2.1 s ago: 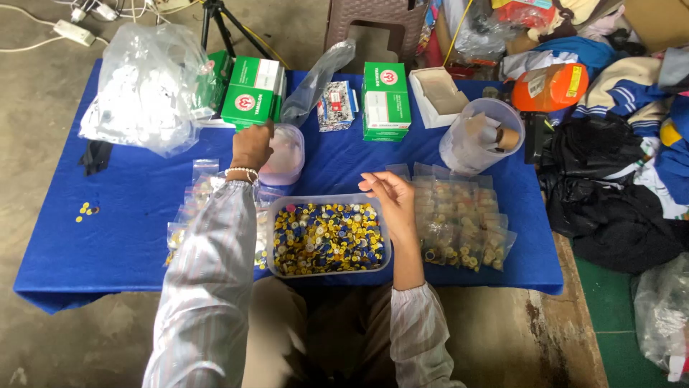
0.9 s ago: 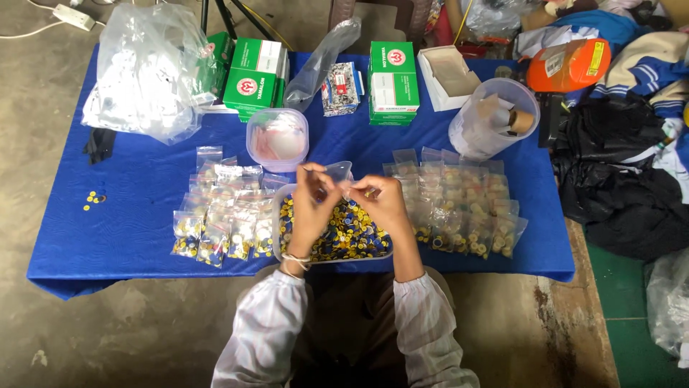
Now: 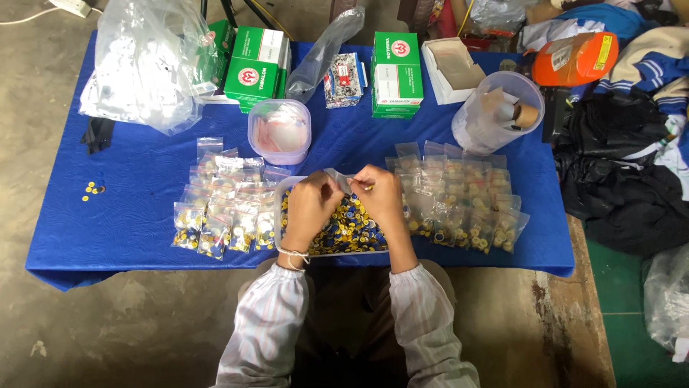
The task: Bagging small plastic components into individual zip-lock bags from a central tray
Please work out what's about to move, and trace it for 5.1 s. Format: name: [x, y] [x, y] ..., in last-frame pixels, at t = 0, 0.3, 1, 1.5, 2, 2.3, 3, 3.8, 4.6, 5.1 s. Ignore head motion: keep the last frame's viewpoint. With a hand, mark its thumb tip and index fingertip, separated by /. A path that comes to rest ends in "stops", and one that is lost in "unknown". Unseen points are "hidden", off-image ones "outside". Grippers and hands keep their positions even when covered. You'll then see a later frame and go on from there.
small clear zip-lock bag: [339, 182] [341, 185] [342, 192] [313, 171] [315, 179] [316, 181] [337, 189] [338, 188] [343, 181] [343, 182]
small blue and yellow plastic component: hidden hidden hidden hidden hidden hidden [362, 183] [346, 187] hidden hidden
left hand: [337, 189]/[333, 195] [345, 203]/[339, 164] [348, 196]/[347, 187] [320, 179]/[311, 161] [323, 193]/[318, 169] [323, 192]/[318, 168] [333, 203]/[338, 179] [342, 202]/[345, 176] [329, 190]/[328, 166] [350, 187]/[345, 183]
right hand: [349, 182]/[352, 181] [357, 184]/[352, 179] [345, 199]/[348, 185] [343, 190]/[339, 189] [319, 228]/[321, 216] [324, 225]/[322, 217] [353, 189]/[354, 176] [350, 194]/[346, 177] [358, 187]/[364, 174] [355, 181]/[354, 174]

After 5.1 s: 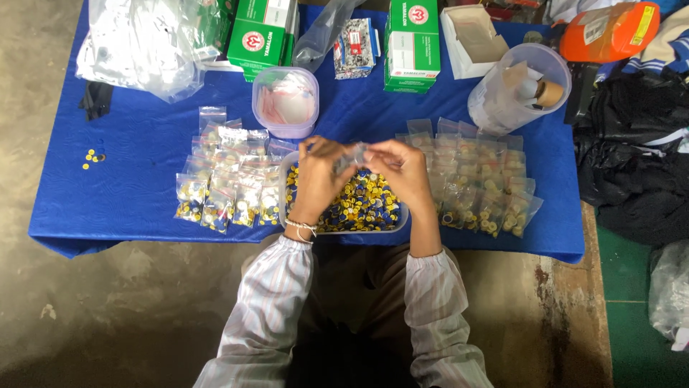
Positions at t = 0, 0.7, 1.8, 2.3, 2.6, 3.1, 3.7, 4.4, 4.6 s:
small clear zip-lock bag: [350, 158] [327, 147] [345, 166] [345, 169] [345, 169] [348, 172] [350, 172] [349, 165] [354, 167]
left hand: [358, 164]/[353, 159] [334, 153]/[328, 136] [343, 178]/[346, 154] [345, 182]/[352, 157] [344, 183]/[351, 158] [351, 184]/[354, 161] [352, 184]/[352, 162] [361, 175]/[357, 162] [363, 178]/[361, 152]
right hand: [363, 158]/[362, 151] [338, 206]/[341, 200] [363, 176]/[361, 161] [362, 177]/[359, 162] [362, 174]/[359, 159] [363, 169]/[356, 160] [366, 167]/[355, 160] [364, 169]/[364, 166] [366, 168]/[363, 167]

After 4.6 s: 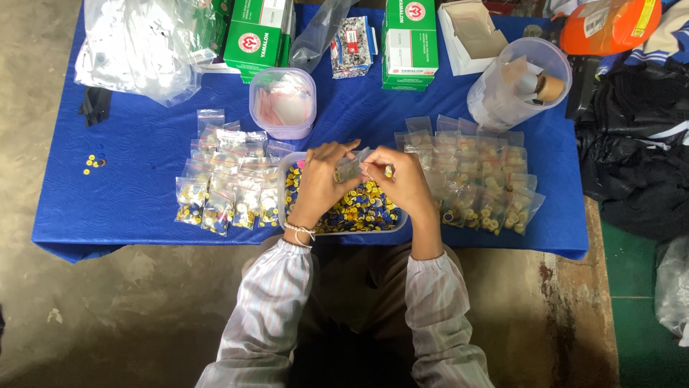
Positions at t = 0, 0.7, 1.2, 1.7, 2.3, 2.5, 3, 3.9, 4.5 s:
small clear zip-lock bag: [352, 166] [331, 147] [333, 149] [333, 155] [346, 165] [346, 166] [346, 165] [358, 161] [332, 149]
small blue and yellow plastic component: hidden hidden hidden [352, 186] [365, 159] [368, 160] hidden hidden hidden
left hand: [362, 178]/[359, 151] [336, 155]/[331, 142] [336, 161]/[331, 142] [336, 162]/[335, 143] [348, 179]/[351, 155] [350, 178]/[353, 154] [352, 176]/[353, 153] [356, 176]/[354, 143] [342, 153]/[334, 140]
right hand: [365, 167]/[361, 166] [361, 174]/[359, 176] [333, 212]/[339, 210] [350, 192]/[347, 184] [364, 165]/[360, 154] [364, 167]/[360, 152] [364, 163]/[356, 153] [369, 163]/[368, 159] [376, 146]/[373, 142]

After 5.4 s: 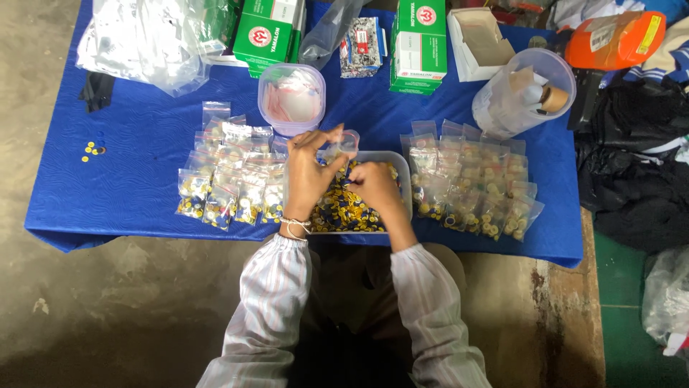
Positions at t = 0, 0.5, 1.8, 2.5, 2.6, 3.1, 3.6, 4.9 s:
small clear zip-lock bag: [340, 147] [360, 165] [360, 168] [359, 164] [355, 163] [378, 154] [377, 153] [359, 157]
left hand: [349, 155]/[344, 138] [357, 171]/[362, 157] [363, 182]/[365, 161] [366, 178]/[364, 160] [365, 174]/[364, 155] [366, 183]/[366, 164] [373, 186]/[370, 175] [367, 164]/[360, 153]
right hand: [346, 187]/[348, 179] [372, 170]/[372, 161] [372, 167]/[372, 159] [375, 163]/[370, 155] [370, 164]/[372, 163] [401, 145]/[395, 149] [399, 145]/[393, 150] [373, 162]/[366, 154]

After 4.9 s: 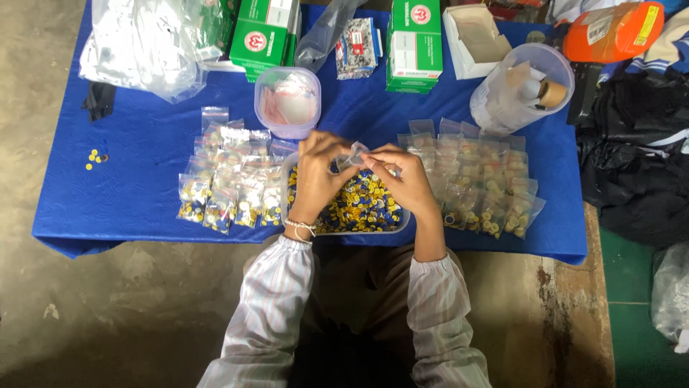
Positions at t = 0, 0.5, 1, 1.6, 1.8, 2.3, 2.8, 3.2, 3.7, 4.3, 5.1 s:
small clear zip-lock bag: [353, 157] [341, 148] [343, 150] [346, 157] [354, 167] [355, 167] [353, 168] [355, 167] [372, 160] [367, 157] [362, 165]
left hand: [362, 164]/[354, 153] [349, 161]/[340, 142] [353, 164]/[341, 143] [350, 166]/[345, 150] [356, 183]/[357, 163] [359, 185]/[356, 163] [357, 183]/[354, 164] [359, 183]/[354, 165] [363, 181]/[368, 163] [375, 179]/[373, 176] [358, 164]/[363, 163]
right hand: [367, 162]/[360, 154] [341, 199]/[340, 201] [334, 205]/[344, 207] [370, 184]/[365, 176] [370, 176]/[368, 166] [371, 174]/[368, 165] [371, 169]/[366, 153] [371, 160]/[368, 156] [384, 157]/[377, 155] [386, 154]/[380, 153] [374, 163]/[370, 157]

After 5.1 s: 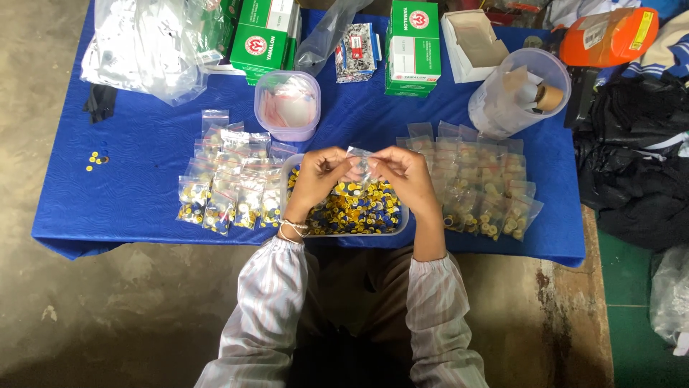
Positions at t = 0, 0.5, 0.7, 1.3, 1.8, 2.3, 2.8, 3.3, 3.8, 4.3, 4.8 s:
small clear zip-lock bag: [360, 166] [361, 166] [361, 164] [360, 165] [361, 165] [358, 164] [360, 164] [362, 159] [294, 173] [186, 207] [199, 188]
left hand: [356, 165]/[361, 164] [353, 161]/[358, 159] [350, 161]/[353, 157] [356, 164]/[359, 163] [355, 164]/[359, 162] [348, 156]/[353, 155] [352, 156]/[355, 159] [355, 163]/[358, 155] [290, 180]/[294, 171] [181, 212]/[167, 191] [222, 206]/[203, 186]

